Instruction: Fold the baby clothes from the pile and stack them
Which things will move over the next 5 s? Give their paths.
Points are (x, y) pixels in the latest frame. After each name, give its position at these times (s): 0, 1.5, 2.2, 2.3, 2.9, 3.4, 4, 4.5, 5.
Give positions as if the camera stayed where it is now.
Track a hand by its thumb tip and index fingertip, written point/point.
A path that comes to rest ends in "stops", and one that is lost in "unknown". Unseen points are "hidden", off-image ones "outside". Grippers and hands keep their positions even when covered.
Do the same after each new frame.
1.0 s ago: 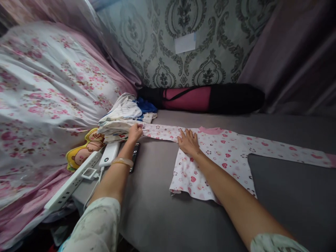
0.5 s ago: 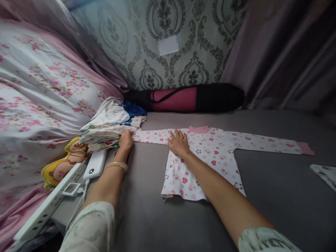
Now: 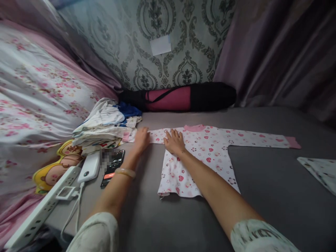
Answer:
left hand: (149, 134)/(149, 130) (152, 148)/(151, 146) (173, 201)/(168, 169) (173, 202)/(169, 169) (163, 186)/(170, 177) (154, 184)/(164, 179) (152, 174)/(157, 171) (164, 167)/(161, 172) (162, 166)/(160, 167)
right hand: (165, 139)/(167, 131) (209, 148)/(203, 142) (234, 201)/(230, 183) (233, 208)/(227, 186) (232, 195)/(223, 187) (241, 196)/(226, 193) (245, 193)/(238, 201) (204, 166)/(203, 152) (209, 170)/(206, 155)

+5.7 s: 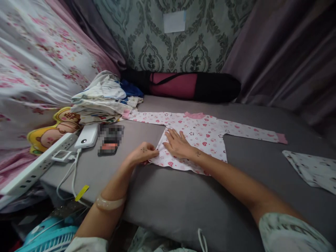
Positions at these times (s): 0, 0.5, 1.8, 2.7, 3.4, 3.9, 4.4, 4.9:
left hand: (160, 154)/(155, 157) (155, 155)/(144, 162) (214, 127)/(219, 125) (229, 133)/(223, 123) (226, 133)/(224, 122) (192, 115)/(190, 116) (185, 110)/(186, 116) (183, 115)/(184, 107)
right hand: (164, 143)/(166, 133) (162, 142)/(164, 132) (264, 129)/(266, 128) unknown

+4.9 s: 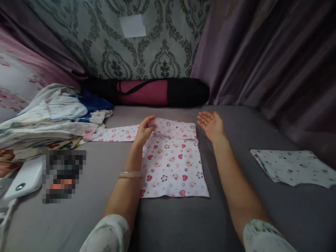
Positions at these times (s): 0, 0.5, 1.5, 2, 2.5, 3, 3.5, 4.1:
right hand: (214, 111)/(204, 113) (185, 131)/(186, 124) (171, 132)/(172, 123) (167, 134)/(171, 126) (181, 131)/(187, 124) (182, 130)/(188, 124) (171, 131)/(174, 124) (151, 136)/(152, 128)

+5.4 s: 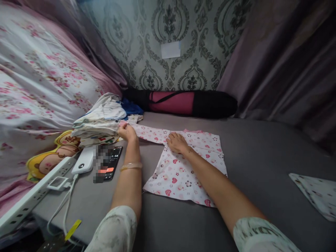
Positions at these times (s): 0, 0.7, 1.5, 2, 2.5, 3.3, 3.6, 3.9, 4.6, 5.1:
left hand: (130, 125)/(129, 122) (152, 109)/(151, 104) (202, 126)/(200, 120) (180, 125)/(182, 123) (173, 135)/(175, 129) (180, 136)/(182, 129) (190, 140)/(188, 134) (184, 137)/(179, 132) (178, 136)/(175, 131) (190, 143)/(186, 135)
right hand: (167, 139)/(168, 137) (164, 141)/(168, 133) (213, 132)/(199, 132) (214, 129)/(206, 131) (214, 135)/(216, 129) (206, 138)/(204, 131) (192, 143)/(191, 136) (197, 142)/(202, 136) (210, 141)/(217, 137) (198, 143)/(199, 136)

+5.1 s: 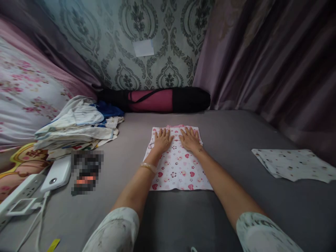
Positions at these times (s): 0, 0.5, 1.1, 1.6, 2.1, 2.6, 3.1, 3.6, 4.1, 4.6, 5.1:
pink patterned long-sleeve baby shirt: (175, 155) (175, 156) (175, 156) (175, 155) (174, 155) (175, 156) (174, 157) (174, 154) (173, 144) (173, 139) (174, 137)
left hand: (173, 137)/(169, 130) (171, 135)/(170, 130) (172, 133)/(170, 127) (163, 135)/(160, 129) (156, 142)/(153, 135) (145, 167)/(143, 165) (143, 179)/(145, 168) (141, 176)/(142, 162) (147, 135)/(147, 139) (150, 129)/(151, 131) (151, 125)/(151, 126)
right hand: (180, 136)/(181, 130) (173, 136)/(171, 130) (177, 132)/(178, 126) (187, 134)/(189, 128) (192, 143)/(192, 134) (205, 168)/(203, 155) (207, 190)/(202, 183) (211, 164)/(207, 163) (201, 138)/(200, 137) (197, 130)/(198, 131) (196, 127)/(198, 129)

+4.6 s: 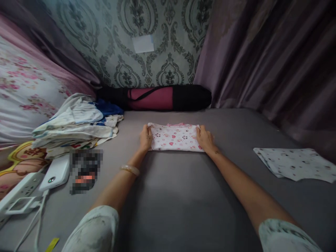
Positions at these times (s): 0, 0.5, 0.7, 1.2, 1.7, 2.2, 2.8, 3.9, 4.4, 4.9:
left hand: (150, 128)/(151, 129) (151, 124)/(151, 125) (151, 125)/(151, 126) (152, 128)/(148, 128) (173, 133)/(171, 126) (173, 134)/(171, 129) (169, 133)/(163, 127) (158, 138)/(156, 131) (170, 131)/(169, 123) (170, 130)/(169, 124)
right hand: (197, 129)/(199, 130) (197, 126)/(199, 128) (197, 126)/(199, 128) (202, 128)/(200, 130) (175, 135)/(173, 127) (174, 137)/(173, 129) (177, 135)/(179, 128) (188, 135)/(190, 129) (176, 131)/(176, 124) (174, 132)/(173, 126)

